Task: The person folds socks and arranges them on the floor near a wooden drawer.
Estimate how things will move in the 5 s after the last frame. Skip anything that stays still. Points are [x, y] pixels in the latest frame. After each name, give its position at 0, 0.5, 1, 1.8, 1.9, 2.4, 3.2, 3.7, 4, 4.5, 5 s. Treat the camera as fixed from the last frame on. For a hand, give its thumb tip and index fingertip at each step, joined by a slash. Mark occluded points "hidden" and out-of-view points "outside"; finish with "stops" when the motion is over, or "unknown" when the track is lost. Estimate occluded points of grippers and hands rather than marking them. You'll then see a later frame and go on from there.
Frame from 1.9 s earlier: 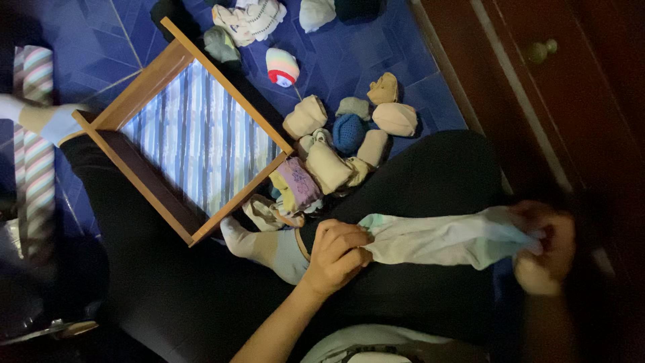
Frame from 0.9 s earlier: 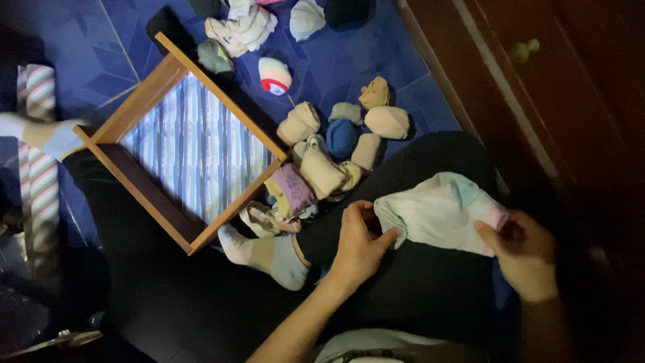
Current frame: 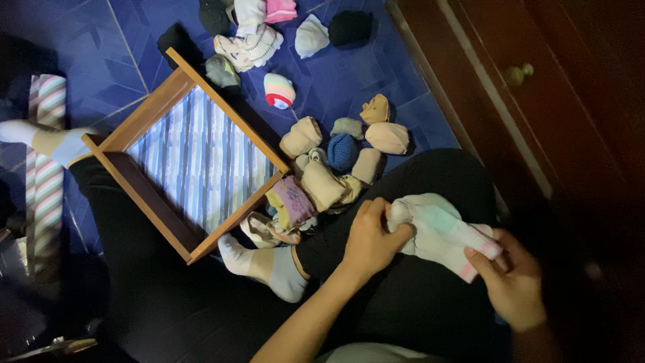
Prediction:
white socks with pink cuffs: [441, 234] [431, 235] [391, 232] [312, 223] [309, 223] [285, 223] [254, 205] [244, 210] [277, 213] hidden hidden
navy sock: [350, 28] [350, 28] [350, 28] [350, 28] [350, 28] [350, 28] [350, 28] [350, 28] [350, 28] [350, 28] [336, 46]
left hand: [407, 228]/[392, 219] [410, 235]/[407, 225] [382, 234]/[377, 221] [311, 236]/[307, 216] [304, 243]/[304, 224] [292, 236]/[292, 213] [256, 213]/[237, 218] [239, 216]/[233, 207] [244, 222]/[233, 208] [231, 209]/[228, 200] [227, 199]/[226, 193]
right hand: [471, 251]/[476, 237] [442, 240]/[444, 225] [408, 242]/[410, 223] [328, 229]/[316, 208] [320, 238]/[314, 200] [271, 260]/[269, 202] [266, 218]/[269, 200] [275, 224]/[265, 197] [286, 207]/[284, 196] [324, 67]/[329, 40] [322, 39]/[324, 27]

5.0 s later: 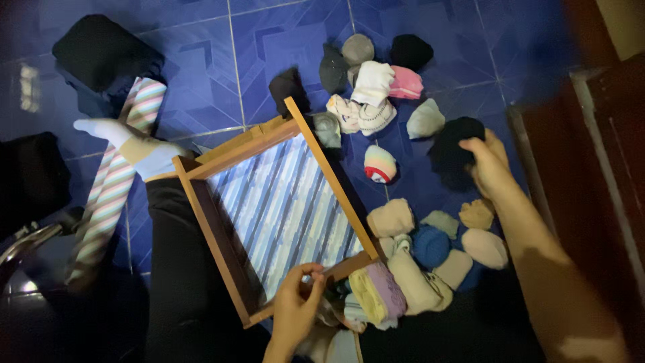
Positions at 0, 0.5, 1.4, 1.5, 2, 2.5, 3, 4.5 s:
navy sock: [459, 143] [407, 234] [433, 345] [452, 350] outside outside outside outside
left hand: [322, 277]/[320, 269] [409, 271]/[385, 226] [396, 305]/[418, 298] [379, 300]/[396, 296] outside outside outside outside
right hand: [463, 142]/[463, 128] [422, 254]/[416, 209] [461, 316]/[456, 308] [522, 333]/[502, 313] outside outside outside outside

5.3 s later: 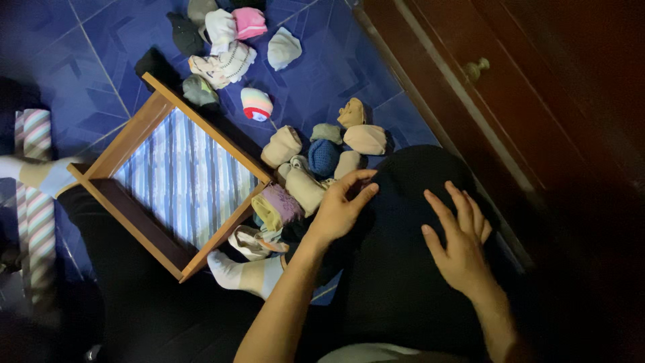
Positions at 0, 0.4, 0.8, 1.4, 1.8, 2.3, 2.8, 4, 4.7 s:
navy sock: [408, 202] [414, 208] [419, 208] [389, 213] [389, 213] [389, 213] hidden hidden hidden
navy sock: [297, 246] [297, 246] [297, 246] [308, 254] [288, 261] [244, 296] [328, 250] [419, 225] [420, 226]
left hand: [376, 189]/[375, 177] [389, 187]/[373, 195] [411, 242]/[410, 213] [315, 244]/[312, 233] [298, 266]/[263, 241] [276, 277]/[274, 271] [295, 235]/[281, 231] [354, 183]/[342, 182] [388, 274]/[387, 261]
right hand: [423, 232]/[428, 199] [431, 230]/[446, 197] [433, 226]/[459, 185] [448, 232]/[451, 223] [318, 265]/[322, 230] [304, 284]/[297, 258] [448, 229]/[455, 231] [490, 221]/[496, 218] [477, 233]/[490, 226]

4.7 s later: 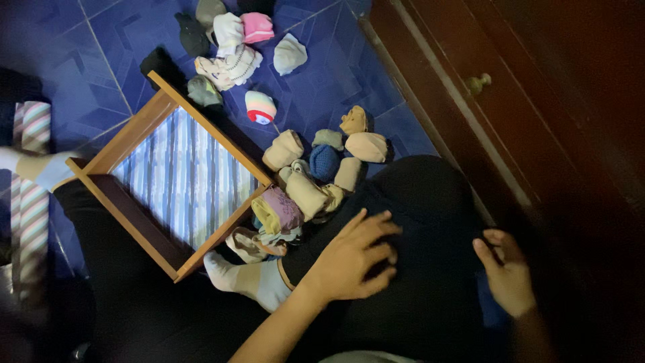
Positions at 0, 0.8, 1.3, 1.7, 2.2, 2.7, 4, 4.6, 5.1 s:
navy sock: hidden [423, 232] [423, 226] [424, 225] [437, 224] [450, 215] [387, 229] [355, 243] [332, 226]
left hand: [388, 275]/[387, 262] [355, 210]/[339, 197] [441, 296]/[447, 253] [440, 292]/[443, 255] [451, 284]/[448, 230] [437, 223]/[438, 188] [383, 241]/[386, 218] [355, 260]/[348, 236] [347, 261]/[315, 199]
right hand: [475, 239]/[488, 233] [490, 224]/[477, 215] [458, 244]/[465, 223] [458, 231]/[469, 223] [465, 234]/[478, 218] [448, 232]/[462, 214] [400, 243]/[394, 229] [378, 252]/[366, 246] [336, 234]/[339, 199]

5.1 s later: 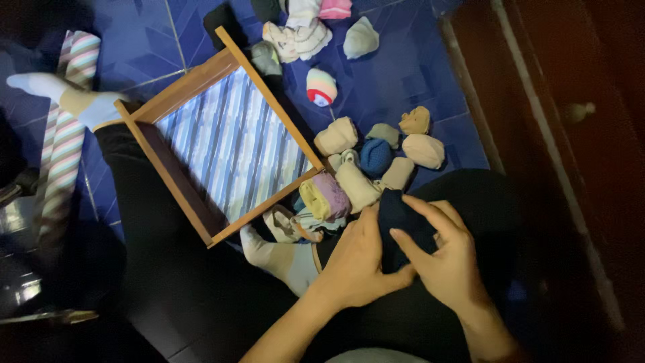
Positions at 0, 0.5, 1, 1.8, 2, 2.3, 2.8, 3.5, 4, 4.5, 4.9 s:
navy sock: [403, 227] [376, 214] [376, 229] [380, 233] [380, 248] [378, 257] [366, 242] [360, 258] [351, 241] [343, 257] [342, 237]
left hand: [411, 266]/[387, 196] [355, 231]/[350, 188] [362, 246]/[359, 209] [371, 246]/[361, 209] [368, 257]/[358, 224] [356, 252]/[368, 249] [336, 261]/[319, 266] [343, 285]/[335, 236] [342, 252]/[322, 234] [345, 283]/[318, 241] [332, 251]/[319, 222]
right hand: [396, 235]/[405, 200] [405, 223]/[426, 199] [395, 219]/[386, 201] [403, 265]/[391, 209] [401, 281]/[383, 228] [392, 281]/[387, 228] [368, 277]/[362, 208] [368, 279]/[389, 253] [357, 245]/[364, 225] [368, 253]/[358, 233] [373, 244]/[373, 232]

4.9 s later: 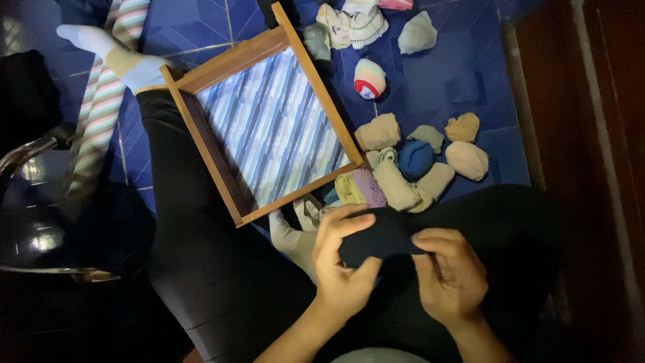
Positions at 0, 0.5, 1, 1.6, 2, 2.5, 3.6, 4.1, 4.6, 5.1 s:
navy sock: [379, 237] [387, 250] [396, 229] [408, 152] stops
gray and yellow sock: [316, 41] [316, 41] [316, 41] [316, 41] [316, 41] [373, 164] [382, 182] [444, 225] [492, 218] [487, 289]
gray and yellow sock: hidden hidden hidden hidden hidden hidden hidden [408, 255] [429, 278] hidden
left hand: [376, 249]/[370, 218] [396, 275]/[379, 225] [411, 246]/[387, 199] [357, 173]/[349, 153] [339, 159]/[334, 145] [353, 172]/[341, 145] [366, 235]/[356, 180] [384, 218]/[392, 211] [441, 213]/[445, 203] [467, 262]/[444, 256]
right hand: [416, 249]/[419, 237] [404, 271]/[404, 215] [411, 190]/[412, 187] [375, 80]/[371, 66] [333, 72]/[321, 50] [362, 163]/[381, 134] [417, 190]/[398, 167] [515, 197]/[505, 206] [632, 243]/[612, 254] [546, 294]/[566, 290]

